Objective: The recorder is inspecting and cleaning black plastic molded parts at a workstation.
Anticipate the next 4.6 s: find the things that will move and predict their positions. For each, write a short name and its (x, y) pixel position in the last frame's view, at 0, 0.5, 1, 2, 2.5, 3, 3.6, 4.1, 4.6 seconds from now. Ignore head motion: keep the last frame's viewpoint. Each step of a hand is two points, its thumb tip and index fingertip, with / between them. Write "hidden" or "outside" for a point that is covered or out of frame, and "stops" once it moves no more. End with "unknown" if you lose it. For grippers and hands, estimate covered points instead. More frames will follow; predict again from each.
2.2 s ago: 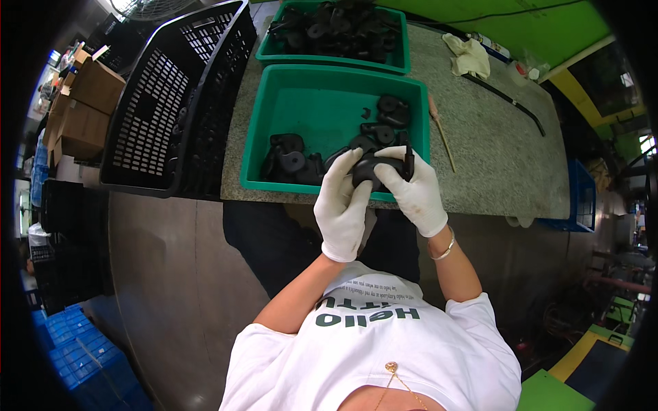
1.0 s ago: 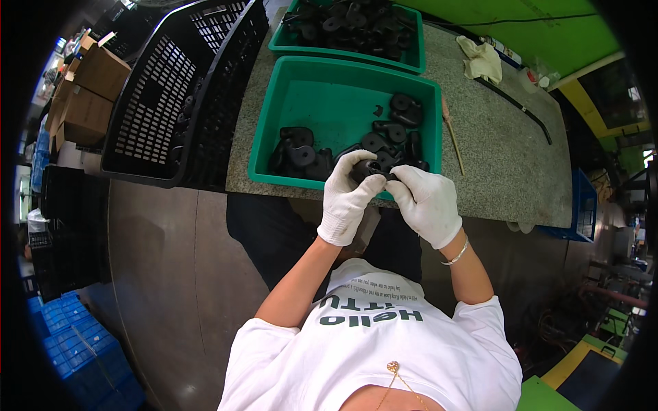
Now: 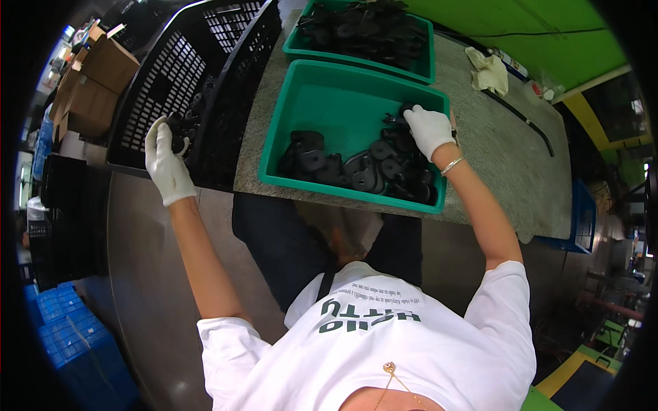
black-handled trimming knife: (436, 142) (442, 129) (447, 118) (378, 114) (353, 104) (391, 155) (386, 171) (381, 178) (407, 146)
black molded plastic part: hidden hidden hidden hidden (338, 116) (360, 162) (363, 171) (359, 174) (215, 146)
left hand: (156, 125)/(164, 117) (223, 125)/(215, 110) (367, 207)/(369, 191) (376, 199)/(376, 189) (377, 193)/(374, 177) (370, 176)/(360, 144) (371, 174)/(366, 153) (370, 177)/(364, 160) (233, 135)/(213, 126)
right hand: (416, 125)/(412, 120) (412, 132)/(414, 125) (439, 118)/(450, 116) (377, 124)/(377, 113) (348, 115)/(352, 100) (372, 167)/(369, 141) (384, 178)/(391, 172) (378, 183)/(389, 183) (401, 149)/(407, 144)

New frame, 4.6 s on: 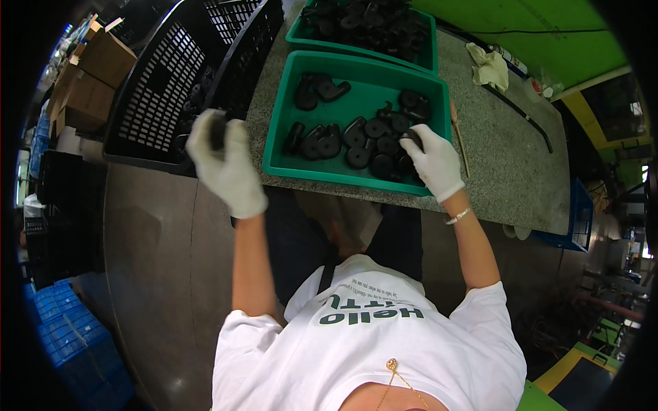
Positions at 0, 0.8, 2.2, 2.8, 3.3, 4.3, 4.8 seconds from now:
black-handled trimming knife: (410, 137) (354, 154) (381, 162) (378, 168) (410, 136) (400, 192) (382, 172)
black molded plastic part: (360, 155) (364, 157) (357, 162) (353, 167) (198, 128) hidden hidden
black molded plastic part: hidden hidden hidden hidden (388, 147) (366, 172) (361, 171)
left hand: (236, 120)/(215, 111) (208, 121)/(192, 117) (366, 171)/(364, 146) (371, 172)/(363, 155) (213, 114)/(193, 107) (373, 183)/(373, 158) (370, 181)/(366, 155)
right hand: (404, 139)/(410, 135) (374, 164)/(365, 150) (380, 169)/(385, 164) (375, 175)/(387, 175) (407, 137)/(413, 134) (379, 143)/(374, 158) (380, 178)/(390, 175)

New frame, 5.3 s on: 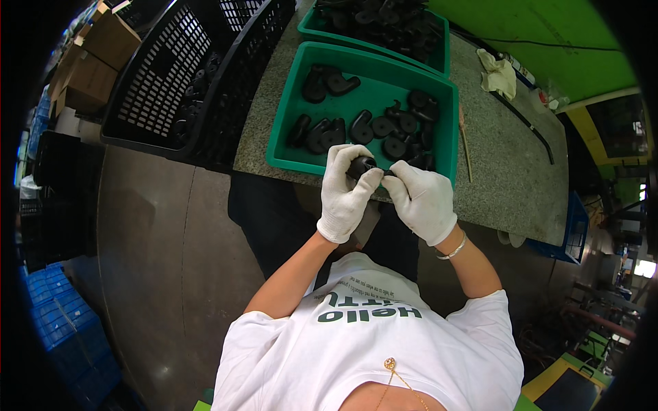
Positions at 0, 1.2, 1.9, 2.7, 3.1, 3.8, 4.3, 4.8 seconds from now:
black-handled trimming knife: (389, 173) (366, 99) (400, 175) (383, 175) (392, 160) hidden hidden (387, 139)
black molded plastic part: (361, 127) (358, 130) (351, 166) (357, 172) (351, 165) hidden hidden hidden
black molded plastic part: (382, 126) (382, 126) (382, 126) (382, 126) (382, 126) (381, 128) (368, 133) (361, 158)
left hand: (378, 175)/(371, 158) (188, 90)/(185, 88) (357, 175)/(355, 147) (374, 179)/(367, 162) (366, 170)/(359, 153) (209, 100)/(199, 91) (359, 165)/(363, 149) (370, 167)/(369, 142)
right hand: (383, 179)/(396, 181) (351, 116)/(360, 104) (363, 174)/(375, 160) (379, 182)/(389, 182) (389, 166)/(397, 165) (391, 133)/(395, 120) (391, 129)/(385, 143) (388, 144)/(381, 157)

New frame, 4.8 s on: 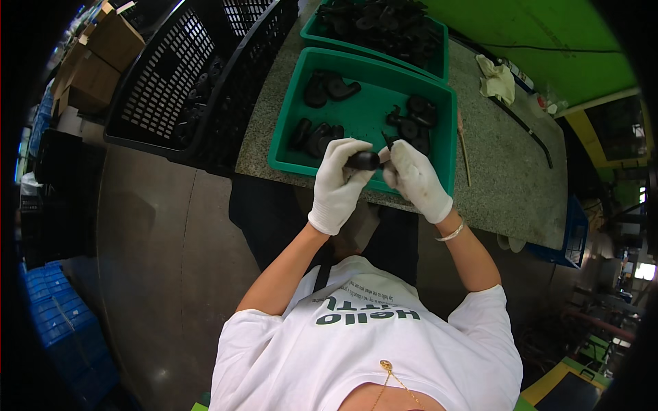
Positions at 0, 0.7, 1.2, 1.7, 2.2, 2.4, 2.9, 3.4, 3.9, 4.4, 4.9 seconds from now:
black-handled trimming knife: (388, 143) (385, 169) (387, 169) (386, 169) (398, 110) (385, 116) (417, 131) (385, 155) (382, 165) (384, 166) (397, 139)
black molded plastic part: (362, 161) (362, 162) (362, 164) (361, 166) (206, 106) hidden hidden hidden hidden hidden hidden
black molded plastic part: (407, 127) (407, 127) (407, 127) (407, 127) (399, 119) (396, 121) (384, 146) (357, 155) (355, 161) (259, 127) (183, 107)
left hand: (370, 171)/(370, 146) (376, 174)/(373, 146) (381, 170)/(374, 153) (376, 170)/(372, 157) (219, 98)/(200, 89) (195, 104)/(188, 98) (370, 156)/(371, 137) (367, 156)/(364, 141) (371, 165)/(365, 148) unknown
right hand: (388, 147)/(381, 161) (380, 177)/(393, 173) (383, 176)/(396, 173) (381, 176)/(395, 177) (402, 121)/(407, 111) (394, 127)/(394, 114) (388, 148)/(384, 120) (386, 160)/(389, 157) (379, 171)/(391, 170) (379, 173)/(391, 174) (395, 150)/(404, 138)

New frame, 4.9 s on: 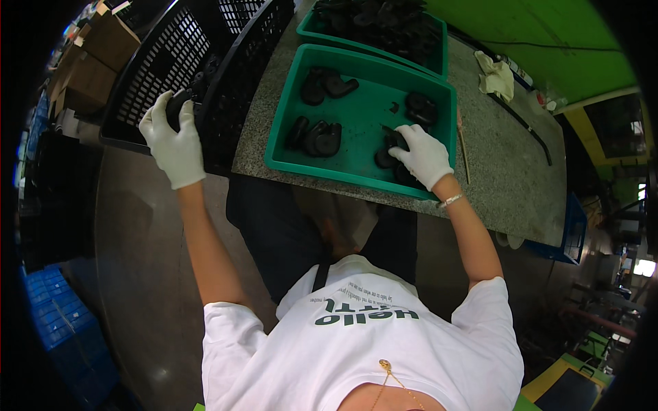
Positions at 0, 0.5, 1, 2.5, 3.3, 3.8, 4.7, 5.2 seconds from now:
black-handled trimming knife: (396, 137) (392, 121) hidden hidden hidden hidden hidden (386, 143)
black molded plastic part: (387, 154) (386, 136) (359, 160) (176, 103) hidden hidden hidden hidden
black molded plastic part: (419, 107) (419, 107) (419, 107) (417, 105) (407, 106) (389, 124) (381, 148) (361, 141)
left hand: (186, 101)/(169, 92) (266, 126)/(262, 111) (363, 157)/(367, 145) (182, 97)/(163, 92) (212, 104)/(204, 108) (317, 136)/(309, 117) (377, 138)/(378, 129) (363, 137)/(362, 123)
right hand: (393, 148)/(402, 136) (385, 132)/(389, 114) (373, 160)/(371, 133) (424, 108)/(425, 101) (416, 109)/(420, 100) (398, 128)/(396, 107) (387, 146)/(381, 125) (390, 150)/(398, 152)

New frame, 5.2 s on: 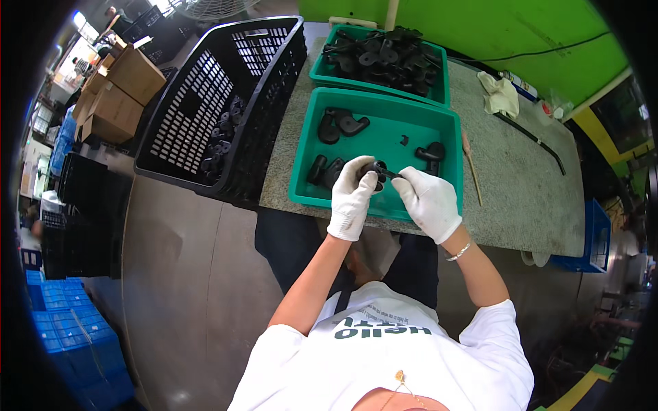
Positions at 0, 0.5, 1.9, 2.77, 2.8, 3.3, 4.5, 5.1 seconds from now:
black-handled trimming knife: (394, 175) (389, 182) hidden (390, 161) (390, 163) (378, 177) (377, 181) hidden
black molded plastic part: (352, 124) (352, 124) (359, 120) (363, 175) (363, 176) (354, 176) (353, 184) hidden
left hand: (373, 171)/(372, 158) (377, 180)/(372, 166) (245, 140)/(230, 133) (366, 185)/(360, 162) (365, 185)/(361, 163) (364, 186)/(358, 163) (368, 184)/(357, 172) (260, 147)/(244, 141)
right hand: (397, 181)/(405, 182) (387, 188)/(400, 190) (376, 123)/(378, 115) (371, 171)/(370, 167) (371, 172)/(371, 169) (383, 182)/(386, 181) (374, 190)/(388, 190) (340, 136)/(348, 123)

